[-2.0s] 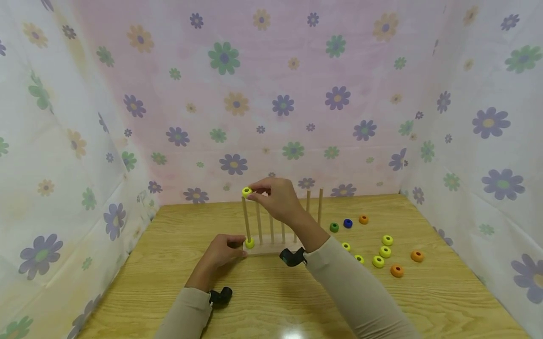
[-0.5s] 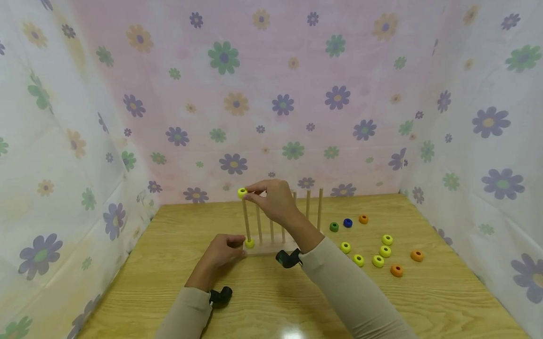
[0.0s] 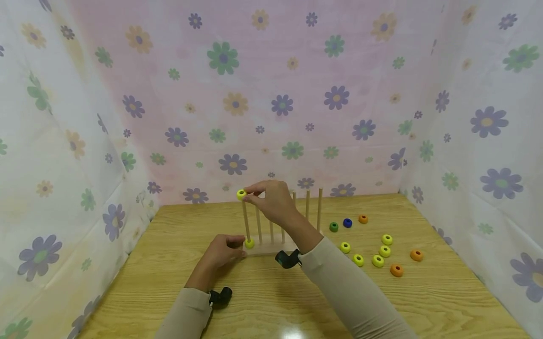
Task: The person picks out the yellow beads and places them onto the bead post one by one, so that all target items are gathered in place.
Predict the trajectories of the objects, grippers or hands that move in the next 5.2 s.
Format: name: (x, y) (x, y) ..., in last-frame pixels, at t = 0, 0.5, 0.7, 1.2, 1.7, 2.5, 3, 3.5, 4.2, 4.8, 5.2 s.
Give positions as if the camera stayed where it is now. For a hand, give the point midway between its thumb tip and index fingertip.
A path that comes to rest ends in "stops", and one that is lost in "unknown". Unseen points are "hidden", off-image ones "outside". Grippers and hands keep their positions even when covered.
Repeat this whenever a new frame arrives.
yellow bead: (242, 194) (242, 194) (242, 195) (242, 195) (242, 195) (241, 197) (249, 238) stops
right hand: (247, 196) (247, 197) (247, 197) (247, 198) (247, 198) (247, 199) (246, 199) (247, 199) (252, 200) (266, 203) (276, 209)

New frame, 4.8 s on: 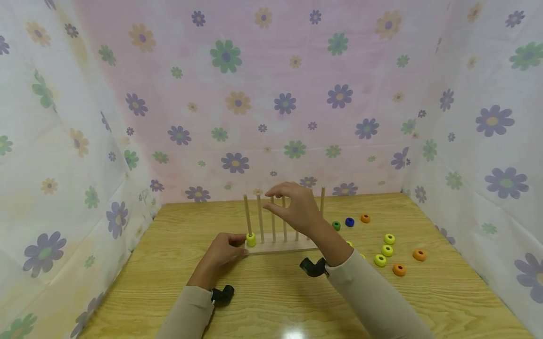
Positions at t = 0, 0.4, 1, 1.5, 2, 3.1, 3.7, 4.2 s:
right hand: (269, 202) (279, 208) (302, 218) (320, 223) (339, 231) (352, 244) stops

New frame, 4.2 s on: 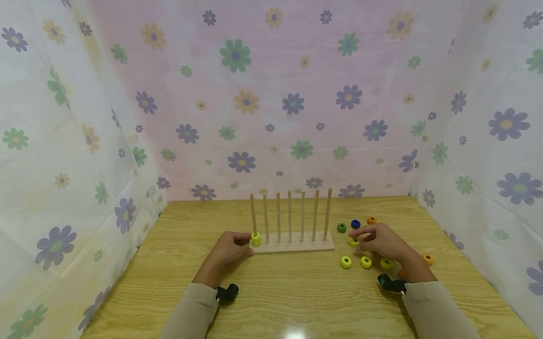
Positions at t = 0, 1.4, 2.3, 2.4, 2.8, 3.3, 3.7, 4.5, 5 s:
yellow bead: (352, 241) (350, 237) (342, 210) (341, 209) (336, 202) (328, 197) (316, 193) (294, 189) (284, 188)
right hand: (358, 243) (353, 239) (343, 209) (342, 208) (339, 204) (332, 200) (320, 197) (298, 188) (288, 190)

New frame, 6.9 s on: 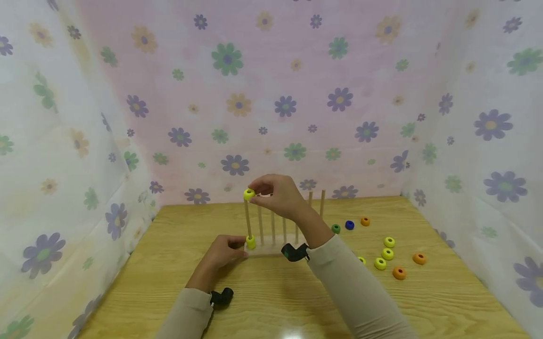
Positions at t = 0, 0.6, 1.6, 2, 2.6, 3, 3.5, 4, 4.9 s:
yellow bead: (249, 194) (247, 195) (245, 194) (244, 196) (250, 234) stops
right hand: (254, 196) (252, 198) (249, 196) (250, 197) (249, 198) (250, 198) (254, 198) (268, 202) (293, 215)

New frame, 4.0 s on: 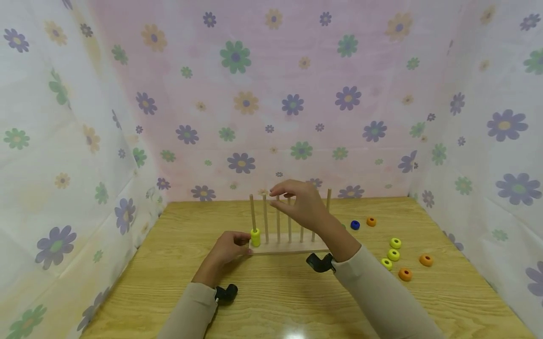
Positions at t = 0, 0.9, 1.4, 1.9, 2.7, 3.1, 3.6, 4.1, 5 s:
right hand: (274, 200) (299, 214) (313, 221) (324, 229) (334, 247) (340, 249) (344, 256) stops

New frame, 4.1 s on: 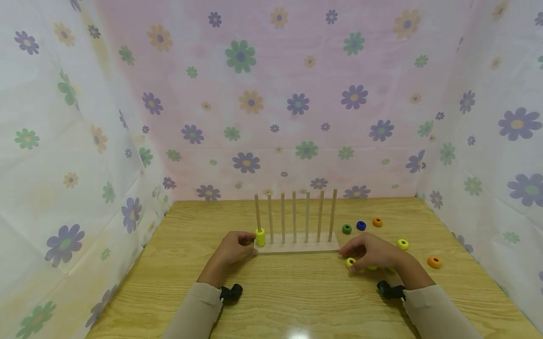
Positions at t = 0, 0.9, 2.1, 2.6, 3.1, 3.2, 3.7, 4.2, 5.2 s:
yellow bead: (350, 263) (350, 258) (347, 243) (348, 231) (346, 224) (344, 223) (339, 217) (332, 212) (311, 201)
right hand: (351, 263) (352, 259) (350, 245) (350, 234) (347, 227) (346, 226) (342, 221) (336, 215) (316, 203)

